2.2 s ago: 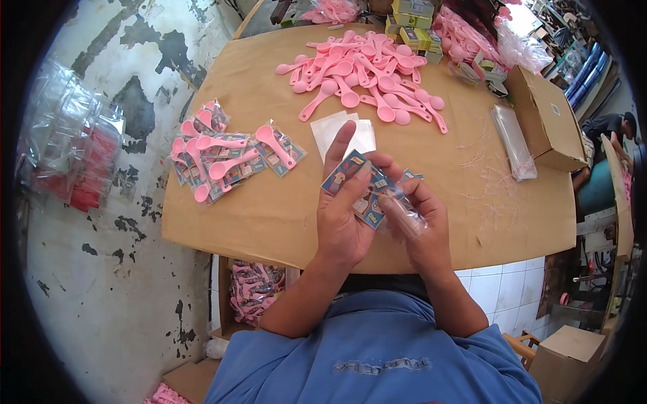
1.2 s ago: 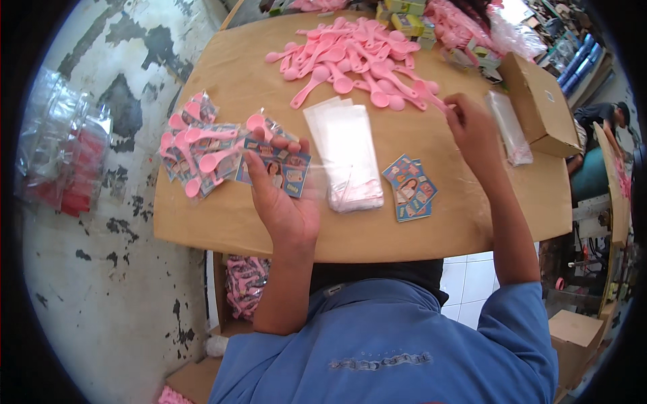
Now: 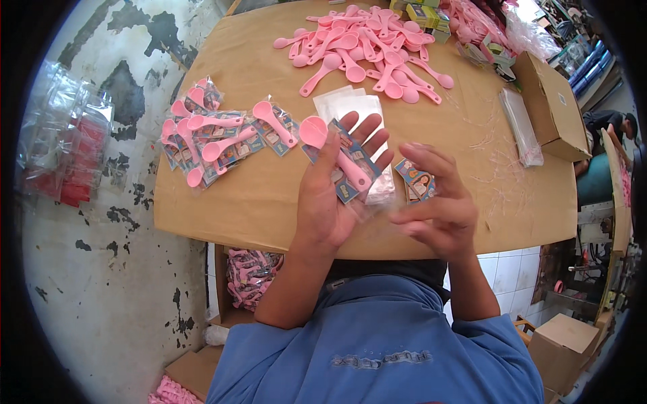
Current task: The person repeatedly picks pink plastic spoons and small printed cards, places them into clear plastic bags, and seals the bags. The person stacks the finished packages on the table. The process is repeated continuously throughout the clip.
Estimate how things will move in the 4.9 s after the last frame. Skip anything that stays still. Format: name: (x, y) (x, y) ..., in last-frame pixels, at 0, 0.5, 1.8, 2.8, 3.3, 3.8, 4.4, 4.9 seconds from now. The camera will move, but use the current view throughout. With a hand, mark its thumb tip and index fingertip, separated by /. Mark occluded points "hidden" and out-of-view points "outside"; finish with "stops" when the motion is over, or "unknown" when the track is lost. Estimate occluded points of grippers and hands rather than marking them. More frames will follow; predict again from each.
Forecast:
pink plastic spoon: (338, 155) (404, 173) hidden hidden hidden hidden hidden hidden
blue printed card with yellow back: (343, 162) (394, 189) (402, 214) (400, 212) (407, 213) (395, 196) (406, 204) (400, 208)
clear plastic bag: (349, 172) (418, 208) (409, 195) (404, 198) (412, 194) (397, 186) (409, 202) (400, 208)
left hand: (323, 132)/(351, 116) (360, 139)/(385, 126) (413, 200)/(400, 146) (412, 194)/(399, 142) (418, 203)/(412, 151) (396, 179)/(398, 153) (386, 188)/(390, 172) (387, 193)/(382, 172)
right hand: (402, 213)/(402, 188) (411, 190)/(407, 167) (466, 141)/(472, 128) (459, 164)/(465, 145) (442, 157)/(446, 148) (470, 167)/(467, 163) (434, 182)/(429, 175) (421, 191)/(424, 181)

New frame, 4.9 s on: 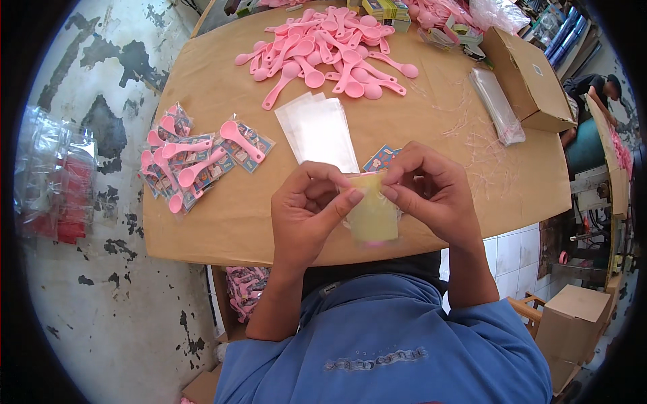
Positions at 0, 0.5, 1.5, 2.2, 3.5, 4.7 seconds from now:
pink plastic spoon: hidden (271, 159) (211, 137) stops
blue printed card with yellow back: (372, 209) (266, 171) (211, 144) stops
blue printed card with yellow back: hidden (394, 177) (405, 143) (335, 186) (345, 157) (303, 180)
clear plastic bag: (372, 209) (267, 168) (209, 141) stops
clear plastic bag: hidden (319, 151) (305, 143) (258, 153) (339, 160) (317, 183)
left hand: (355, 196)/(348, 175) (273, 177)/(268, 146) (296, 165)/(295, 168) (250, 160)/(252, 151) (346, 172)/(341, 149) (291, 157)/(294, 123)
right hand: (391, 189)/(393, 178) (410, 179)/(414, 170) (415, 148)/(415, 150) (349, 186)/(357, 186) (377, 171)/(378, 162) (359, 183)/(388, 169)

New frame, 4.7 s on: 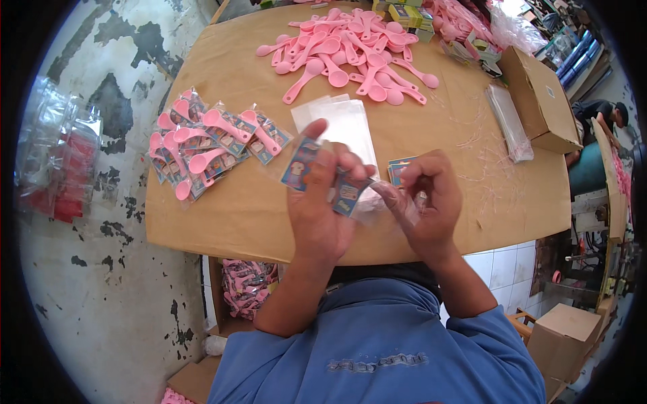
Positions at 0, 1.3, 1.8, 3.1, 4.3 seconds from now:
pink plastic spoon: (403, 89) (364, 192) (339, 168) hidden hidden
blue printed card with yellow back: (323, 178) (293, 170) (351, 177) (391, 205) (380, 198)
clear plastic bag: (336, 183) (302, 174) (358, 181) (391, 194) (380, 192)
left hand: (316, 154)/(320, 120) (251, 158)/(273, 122) (312, 149)/(345, 124) (398, 183)/(387, 140) (376, 180)/(378, 159)
right hand: (378, 186)/(407, 175) (400, 210)/(393, 194) (383, 198)/(397, 175) (434, 158)/(451, 129) (518, 136)/(522, 114)

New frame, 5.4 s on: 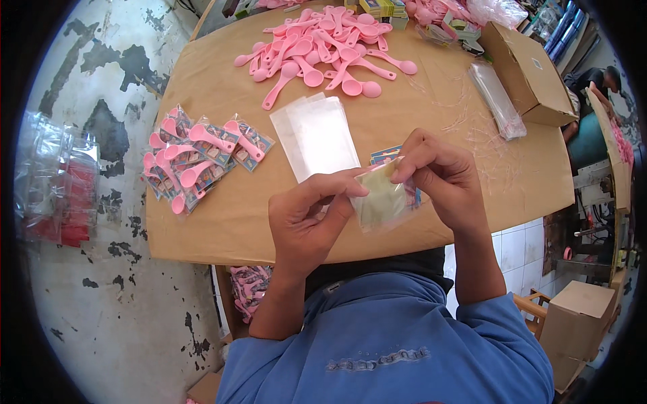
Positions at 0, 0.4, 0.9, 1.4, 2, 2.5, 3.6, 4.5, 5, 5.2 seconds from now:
pink plastic spoon: hidden hidden (259, 148) (213, 154) stops
blue printed card with yellow back: (381, 197) (372, 199) (255, 160) (212, 164) stops
blue printed card with yellow back: (397, 181) (397, 181) (397, 181) (395, 177) (414, 144) (347, 166) (350, 172) (332, 181) (323, 181) (296, 179)
clear plastic bag: (384, 198) (373, 200) (255, 155) (211, 161) stops
clear plastic bag: hidden hidden (321, 151) (321, 151) (290, 129) (238, 140) (324, 158) (329, 181) (331, 186) (309, 185)
left hand: (350, 192)/(358, 185) (349, 193)/(344, 173) (245, 172)/(246, 137) (308, 170)/(296, 178) (296, 169)/(295, 169) (247, 158)/(248, 145) (318, 155)/(317, 138) (317, 149)/(296, 102) (323, 159)/(317, 115) (281, 153)/(290, 117)
right hand: (407, 171)/(399, 176) (388, 177)/(387, 161) (439, 146)/(447, 129) (401, 182)/(424, 175) (425, 135)/(417, 141) (358, 165)/(357, 164) (374, 175)/(368, 166) (370, 189)/(365, 182) (361, 188)/(370, 183) (359, 205)/(361, 192)

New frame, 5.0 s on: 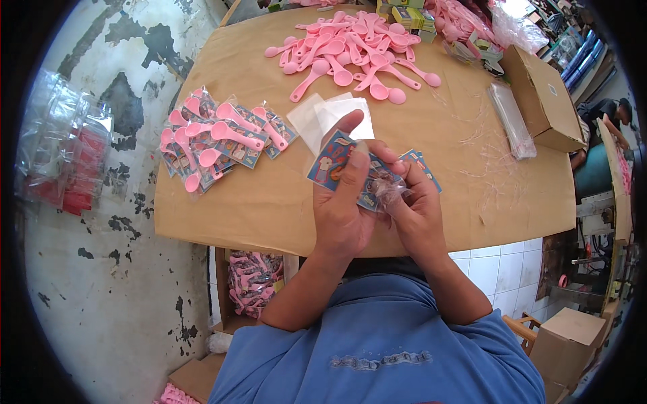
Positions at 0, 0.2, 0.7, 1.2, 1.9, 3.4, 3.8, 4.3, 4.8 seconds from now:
pink plastic spoon: (420, 71) (420, 71) (420, 71) (420, 71) (420, 71) hidden (445, 81) (349, 172) (335, 165)
blue printed card with yellow back: (352, 173) (328, 166) (328, 167) (350, 167) (318, 155) (280, 185) (266, 168) (297, 161) (345, 167)
clear plastic bag: (359, 178) (339, 172) (341, 172) (362, 178) (331, 162) (289, 189) (280, 172) (316, 168) (356, 177)
left hand: (353, 152)/(349, 111) (314, 142)/(323, 110) (298, 146)/(323, 112) (341, 147)/(365, 122) (297, 133)/(317, 117) (260, 168)/(281, 147) (237, 157)/(258, 130) (266, 151)/(289, 120) (323, 148)/(348, 127)
right hand: (381, 186)/(389, 183) (378, 202)/(381, 190) (387, 194)/(389, 171) (373, 184)/(387, 166) (440, 162)/(437, 158) (405, 69)/(403, 60) (469, 86)/(469, 78) (404, 187)/(404, 177) (380, 193)/(396, 164)

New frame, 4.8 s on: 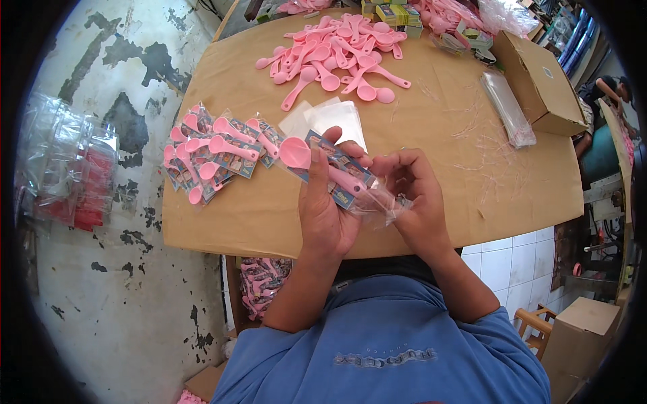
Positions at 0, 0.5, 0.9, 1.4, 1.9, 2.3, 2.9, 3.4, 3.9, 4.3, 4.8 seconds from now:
pink plastic spoon: (325, 169) (323, 163) (378, 175) hidden hidden hidden hidden (386, 159) (386, 164) (396, 172) (275, 153)
blue printed card with yellow back: (333, 171) (332, 167) (382, 188) (378, 196) (385, 199) (394, 212) (389, 192) (388, 187) (391, 201) (401, 196) (278, 142)
clear plastic bag: (345, 180) (344, 184) (399, 195) (378, 190) (387, 180) (398, 184) (390, 184) (388, 184) (391, 201) (401, 195) (280, 143)
left hand: (308, 154)/(333, 131) (303, 137)/(346, 120) (327, 148)/(365, 131) (378, 165)/(384, 145) (384, 184)/(369, 139) (396, 194)/(386, 149) (376, 170)/(381, 158) (364, 169)/(369, 155) (357, 172)/(361, 160) (388, 187)/(366, 130) (257, 170)/(261, 146)
right hand: (370, 194)/(384, 164) (396, 175)/(374, 162) (392, 196)/(379, 177) (380, 185)/(396, 128) (399, 151)/(401, 128) (417, 148)/(422, 136) (419, 171)/(411, 165) (410, 161)/(404, 157) (412, 175)/(409, 176) (424, 180)/(433, 145) (468, 138)/(457, 124)

